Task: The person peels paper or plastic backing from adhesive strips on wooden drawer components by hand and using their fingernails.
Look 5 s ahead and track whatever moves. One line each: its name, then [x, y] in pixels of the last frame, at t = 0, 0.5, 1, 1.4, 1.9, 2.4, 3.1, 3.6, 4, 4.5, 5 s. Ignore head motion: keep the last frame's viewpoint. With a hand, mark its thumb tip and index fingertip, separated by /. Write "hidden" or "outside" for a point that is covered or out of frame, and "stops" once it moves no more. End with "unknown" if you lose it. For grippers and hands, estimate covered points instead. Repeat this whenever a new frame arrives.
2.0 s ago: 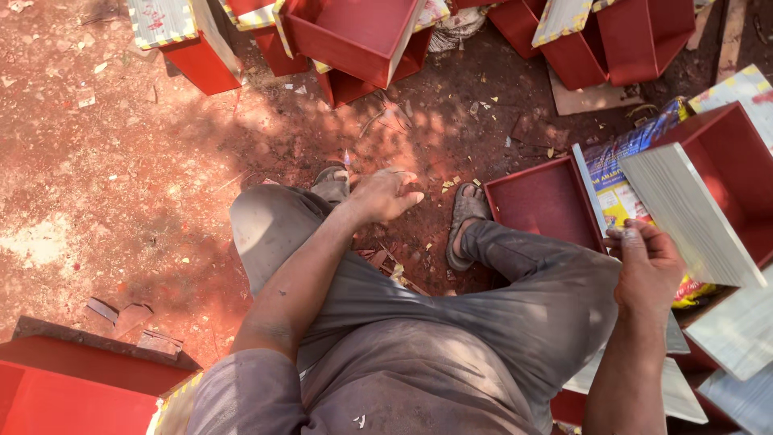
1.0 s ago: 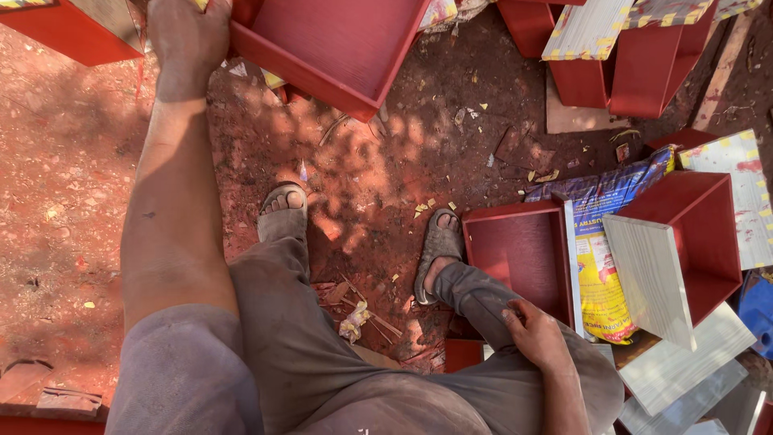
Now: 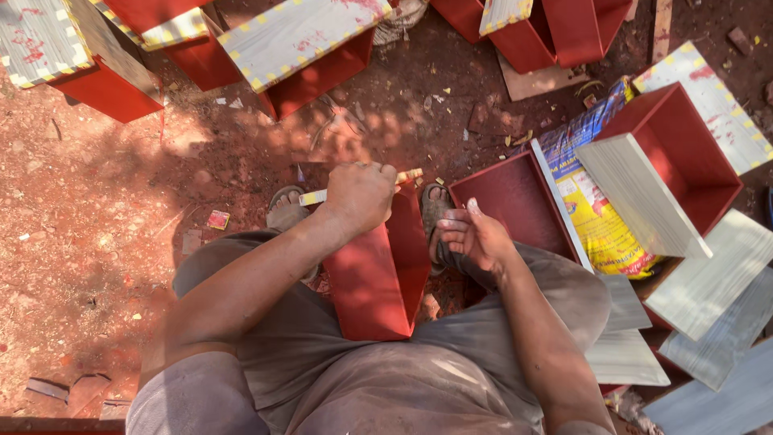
red wooden drawer with yellow-taped, paint-stained pale front: [377, 256] [401, 202] [441, 174] [418, 218] [409, 224] [417, 226] [427, 224] [432, 223] [439, 224] stops
left hand: [392, 183]/[381, 178] [458, 274]/[467, 254] [391, 203]/[374, 176] [385, 186]/[368, 161] [389, 215]/[375, 177] [394, 230]/[370, 167] [427, 257]/[427, 217] [433, 271]/[441, 230] [437, 278]/[446, 237] [438, 288]/[450, 247] [440, 290]/[454, 249]
right hand: [474, 200]/[448, 217] [466, 191]/[444, 178] [450, 243]/[433, 208] [433, 273]/[417, 247] [435, 271]/[417, 251] [440, 229]/[463, 199] [426, 237]/[425, 227] [434, 247]/[438, 242] [447, 255]/[441, 251] [448, 259]/[449, 258] [443, 264]/[445, 258]

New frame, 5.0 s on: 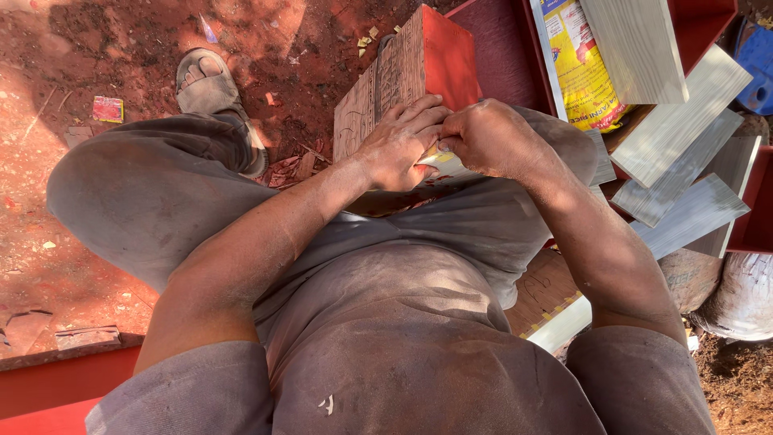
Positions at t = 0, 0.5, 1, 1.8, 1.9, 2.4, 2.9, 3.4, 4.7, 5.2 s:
left hand: [433, 177]/[449, 126] [434, 180]/[447, 135] [435, 185]/[447, 139] [442, 186]/[444, 139] [441, 187]/[444, 139] [441, 189]/[443, 139] [442, 190]/[442, 140] [438, 189]/[441, 135] [429, 164]/[427, 108] [426, 137]/[420, 85]
right hand: [442, 145]/[443, 138] [457, 149]/[452, 141] [459, 154]/[452, 144] [439, 162]/[445, 160] [439, 164]/[445, 160] [439, 165]/[446, 162] [438, 164]/[447, 162] [471, 160]/[465, 155] [492, 158]/[499, 152] [470, 124]/[481, 108]

